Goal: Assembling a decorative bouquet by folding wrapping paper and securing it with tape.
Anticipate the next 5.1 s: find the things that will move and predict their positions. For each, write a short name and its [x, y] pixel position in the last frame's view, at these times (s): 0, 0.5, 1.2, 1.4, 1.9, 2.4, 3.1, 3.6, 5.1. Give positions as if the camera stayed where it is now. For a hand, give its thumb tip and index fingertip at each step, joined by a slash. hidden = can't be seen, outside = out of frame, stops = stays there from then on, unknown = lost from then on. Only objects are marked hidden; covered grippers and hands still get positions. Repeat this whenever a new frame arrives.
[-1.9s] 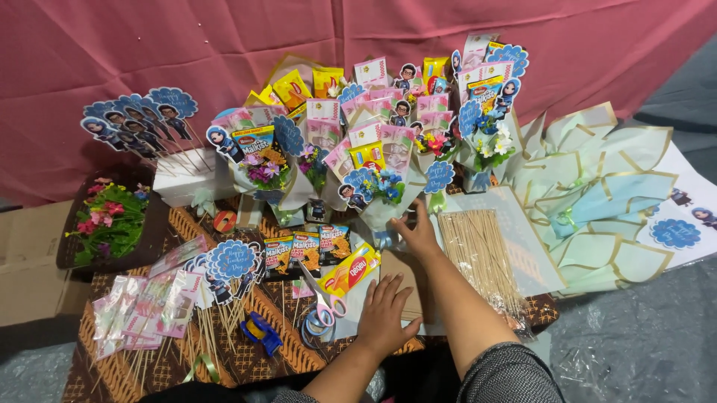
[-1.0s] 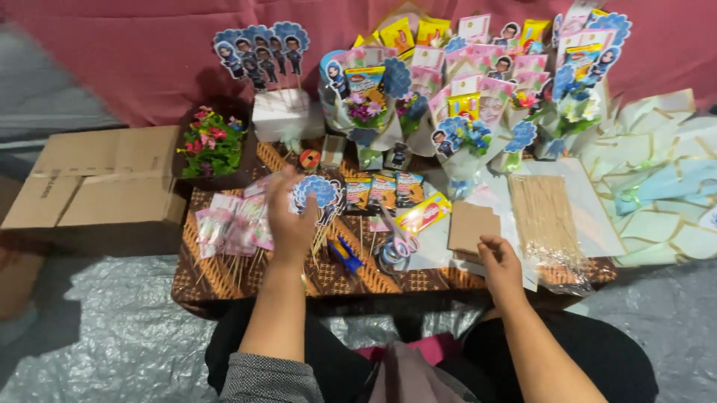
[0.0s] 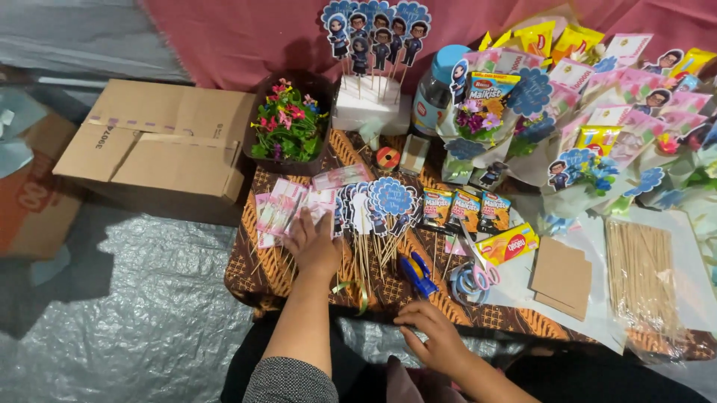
bunch of pink banknotes on skewers: [291, 213] [287, 206] [306, 217] [306, 217] [306, 217] hidden hidden hidden hidden
small green ribbon scrap: [352, 290] [352, 290] hidden hidden hidden hidden outside outside hidden
left hand: [339, 238]/[325, 211] [332, 228]/[319, 203] [406, 230]/[400, 211] [468, 296]/[472, 281] [396, 237]/[398, 225] [491, 304]/[499, 300] outside outside outside
right hand: [402, 331]/[397, 322] [400, 329]/[395, 320] [424, 303]/[440, 275] [471, 336]/[510, 302] outside outside [630, 336]/[630, 323] unknown

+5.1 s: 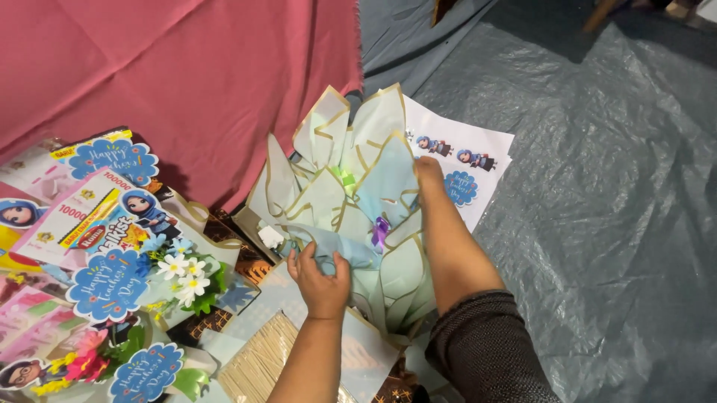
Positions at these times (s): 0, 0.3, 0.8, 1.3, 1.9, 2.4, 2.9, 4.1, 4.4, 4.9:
pale gold-edged bouquet wrapper with blue ribbon: hidden hidden [478, 102] [496, 159] [479, 141] [443, 143] stops
pale gold-edged bouquet wrapper with green bow: [379, 123] [379, 123] [379, 123] [379, 123] [379, 123] [379, 123] [380, 113] [412, 160] [377, 163] [377, 163]
pale gold-edged bouquet wrapper with green ribbon band: [323, 132] [323, 132] [323, 132] [323, 132] [323, 132] [323, 132] [323, 132] [323, 132] [330, 146] [396, 120]
left hand: [338, 252]/[316, 241] [336, 252]/[312, 242] [339, 256]/[311, 240] [346, 257]/[336, 252] [346, 254]/[337, 271] [347, 256]/[336, 275] [343, 253]/[335, 273] [350, 254]/[340, 274] [353, 257]/[343, 268] [352, 255]/[345, 264]
right hand: [411, 157]/[415, 156] [392, 167]/[389, 165] [529, 114]/[518, 102] [542, 173]/[541, 164] [511, 163]/[512, 155] [394, 160]/[425, 135] [365, 166]/[375, 168] [381, 197]/[409, 186] [332, 201]/[352, 172] [375, 172]/[399, 162]

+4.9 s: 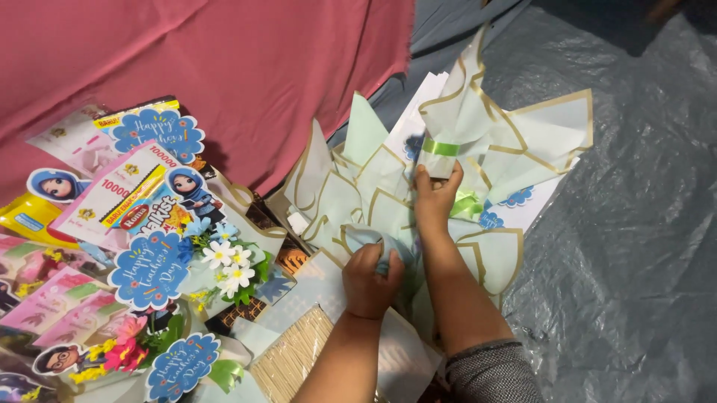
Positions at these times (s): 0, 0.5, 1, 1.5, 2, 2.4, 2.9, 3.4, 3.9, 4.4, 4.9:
large pale green gold-edged bouquet wrapper with paper tails: hidden hidden hidden hidden hidden hidden hidden hidden [334, 210] [337, 203] [355, 182]
light blue bouquet wrapper: [375, 243] [373, 252] [359, 261] [357, 264] [335, 274] [353, 317] [379, 301] [360, 289] [356, 298] [342, 306] [362, 299]
pale gold-edged bouquet wrapper with green ribbon band: [454, 112] [426, 112] [356, 134] [356, 134] [356, 134] [356, 134] [356, 134] [356, 134] [356, 134] [356, 134] hidden
whitish gold-edged bouquet wrapper: [310, 176] [310, 176] [310, 176] [300, 166] [436, 162] [534, 154] [446, 114] [457, 92] stops
left hand: [394, 251]/[386, 259] [404, 263]/[400, 263] [396, 264]/[391, 274] [398, 262]/[388, 273] [383, 255]/[357, 239] [364, 270]/[346, 245] [379, 315]/[375, 306] [379, 311]/[372, 303] stops
right hand: [421, 165]/[446, 156] [403, 182]/[441, 161] [311, 210]/[294, 181] [308, 217]/[295, 196] [475, 170]/[493, 171] [586, 181]/[603, 199] [408, 169]/[398, 167] [339, 206]/[326, 203] [353, 229]/[354, 219] [342, 164]/[340, 168] [414, 148]/[385, 137]

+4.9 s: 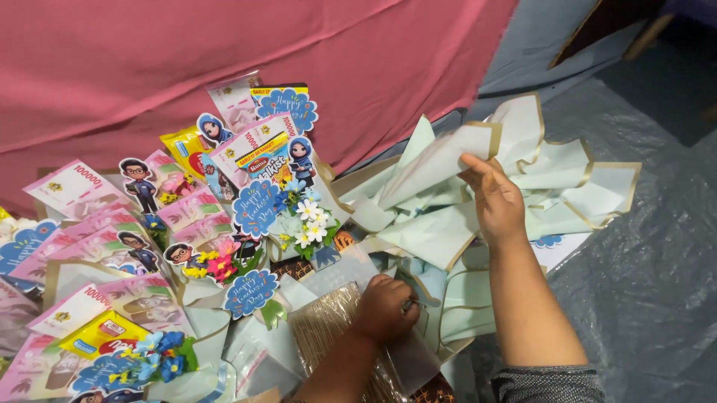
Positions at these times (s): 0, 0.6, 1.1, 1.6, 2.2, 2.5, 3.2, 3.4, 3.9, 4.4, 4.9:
large pale green gold-edged bouquet wrapper with paper tails: [431, 190] [549, 167] [540, 333] [311, 354] outside outside outside outside outside outside outside
light blue bouquet wrapper: [423, 280] [436, 267] hidden hidden [421, 315] stops
left hand: [413, 306]/[410, 302] [411, 301]/[407, 268] [407, 380]/[376, 302] outside outside outside outside outside outside outside outside
right hand: [490, 174]/[464, 161] [639, 232]/[669, 130] outside/[578, 331] outside outside outside outside outside outside outside outside

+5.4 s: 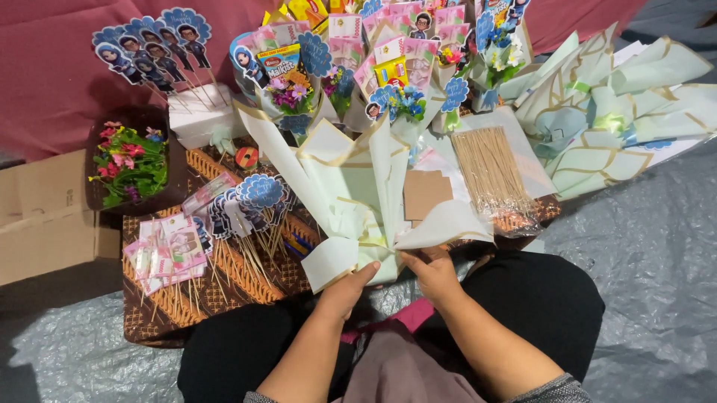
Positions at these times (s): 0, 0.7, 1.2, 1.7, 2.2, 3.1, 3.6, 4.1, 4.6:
large pale green gold-edged bouquet wrapper with paper tails: [347, 196] [313, 220] [362, 198] [365, 203] [368, 203] [352, 201] [352, 198] [362, 204] [346, 198]
left hand: [387, 254]/[368, 257] [393, 249]/[367, 245] [400, 268]/[366, 264] [396, 259]/[367, 263] [385, 275]/[369, 270] [396, 265]/[365, 253] [398, 265]/[363, 249] [400, 268]/[366, 264] [391, 266]/[359, 260]
right hand: [401, 257]/[401, 245] [403, 267]/[400, 267] [414, 242]/[415, 243] [504, 222]/[502, 180] [488, 225]/[497, 209] [404, 266]/[411, 250] [426, 248]/[434, 237] [418, 249]/[422, 242] [513, 228]/[457, 211]

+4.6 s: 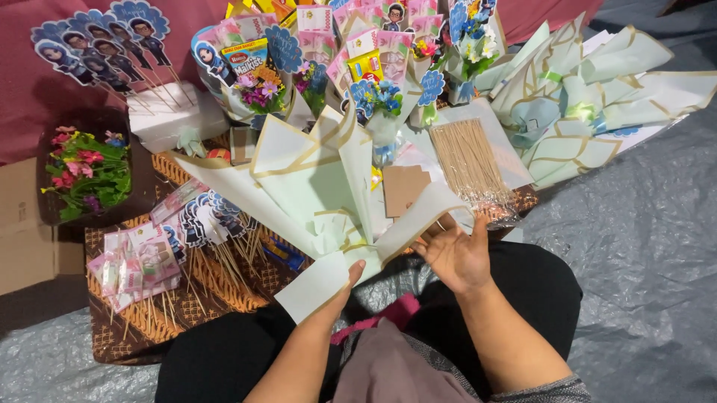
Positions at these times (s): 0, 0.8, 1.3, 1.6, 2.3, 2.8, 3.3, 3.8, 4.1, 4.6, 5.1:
large pale green gold-edged bouquet wrapper with paper tails: [323, 196] [348, 205] [343, 191] [338, 193] [344, 198] [367, 180] [335, 207] [299, 228] [311, 195] [359, 190] [571, 135]
left hand: [372, 263]/[340, 258] [385, 264]/[354, 263] [368, 273]/[304, 241] [301, 264]/[292, 256] [378, 298]/[373, 293] [373, 287]/[334, 248] [354, 260]/[345, 253] [377, 264]/[343, 256] [370, 269]/[343, 253] [400, 281]/[371, 255] [450, 229]/[446, 203]
right hand: [490, 219]/[435, 204] [410, 240]/[426, 198] [375, 271]/[379, 248] [384, 267]/[386, 239] [385, 270]/[379, 258] [393, 271]/[385, 252] [378, 266]/[378, 259] [381, 264]/[386, 239] [382, 268]/[387, 231] [392, 262]/[402, 244] [541, 200]/[547, 188]

